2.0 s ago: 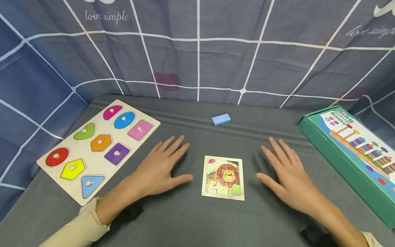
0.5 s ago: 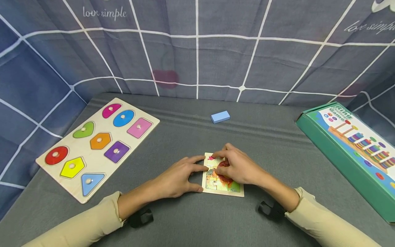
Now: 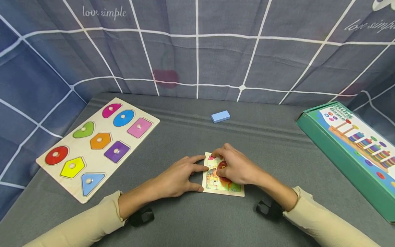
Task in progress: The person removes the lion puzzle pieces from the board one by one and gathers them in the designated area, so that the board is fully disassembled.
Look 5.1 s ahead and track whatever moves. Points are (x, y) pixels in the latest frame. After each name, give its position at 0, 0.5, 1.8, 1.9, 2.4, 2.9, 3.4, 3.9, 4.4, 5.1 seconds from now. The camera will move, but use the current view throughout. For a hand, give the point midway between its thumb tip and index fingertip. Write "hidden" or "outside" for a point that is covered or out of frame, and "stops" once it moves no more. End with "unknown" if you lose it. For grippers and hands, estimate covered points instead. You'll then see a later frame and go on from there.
cream puzzle piece with pink bird: (212, 161) (212, 161) (212, 161) (212, 161) (212, 162) (212, 162) (212, 162) (212, 162) (213, 163) (220, 164)

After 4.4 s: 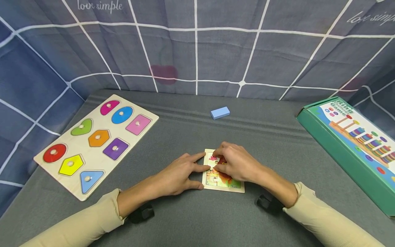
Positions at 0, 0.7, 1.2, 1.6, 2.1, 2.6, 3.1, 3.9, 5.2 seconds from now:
cream puzzle piece with pink bird: (213, 160) (220, 161) (237, 160) (253, 158) (258, 159) (258, 159) (260, 157) stops
right hand: (212, 164) (219, 162) (237, 163) (253, 160) (258, 160) (258, 160) (258, 159) (229, 166) (217, 164)

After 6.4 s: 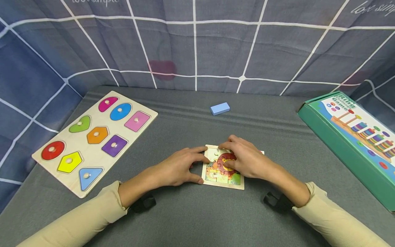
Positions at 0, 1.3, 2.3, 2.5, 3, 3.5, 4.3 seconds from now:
cream puzzle piece with red mane arc: (223, 154) (224, 154) (243, 156) (251, 157) (272, 159) (277, 157) (276, 157)
right hand: (220, 157) (221, 154) (240, 157) (248, 158) (270, 161) (277, 158) (275, 159)

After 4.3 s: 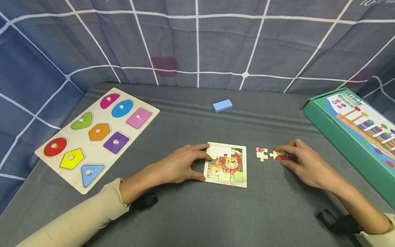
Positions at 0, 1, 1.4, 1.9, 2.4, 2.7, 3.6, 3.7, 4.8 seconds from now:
dark green and red corner puzzle piece: (237, 154) (237, 154) (237, 154) (237, 154) (237, 155) (237, 155) (237, 154) (237, 154) (245, 158)
right hand: (278, 157) (248, 158) (233, 162) (234, 164) (233, 164) (234, 164) (233, 160) (233, 160) (242, 161)

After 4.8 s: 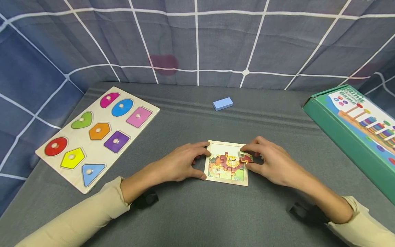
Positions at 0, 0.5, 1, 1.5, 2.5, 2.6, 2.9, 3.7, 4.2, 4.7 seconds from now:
dark green and red corner puzzle piece: (246, 156) (264, 158) (289, 156) (297, 156) stops
right hand: (242, 160) (260, 160) (286, 158) (296, 158) (295, 158) (293, 157) (285, 156) (231, 164) (218, 163) (218, 163)

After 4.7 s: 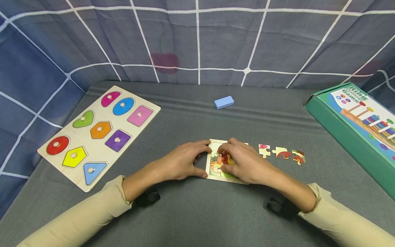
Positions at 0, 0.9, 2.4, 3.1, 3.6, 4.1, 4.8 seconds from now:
green and orange puzzle piece: (215, 159) (216, 158) (247, 160) (266, 164) stops
right hand: (219, 162) (219, 161) (246, 162) (267, 168) (269, 171) (269, 168) (257, 166)

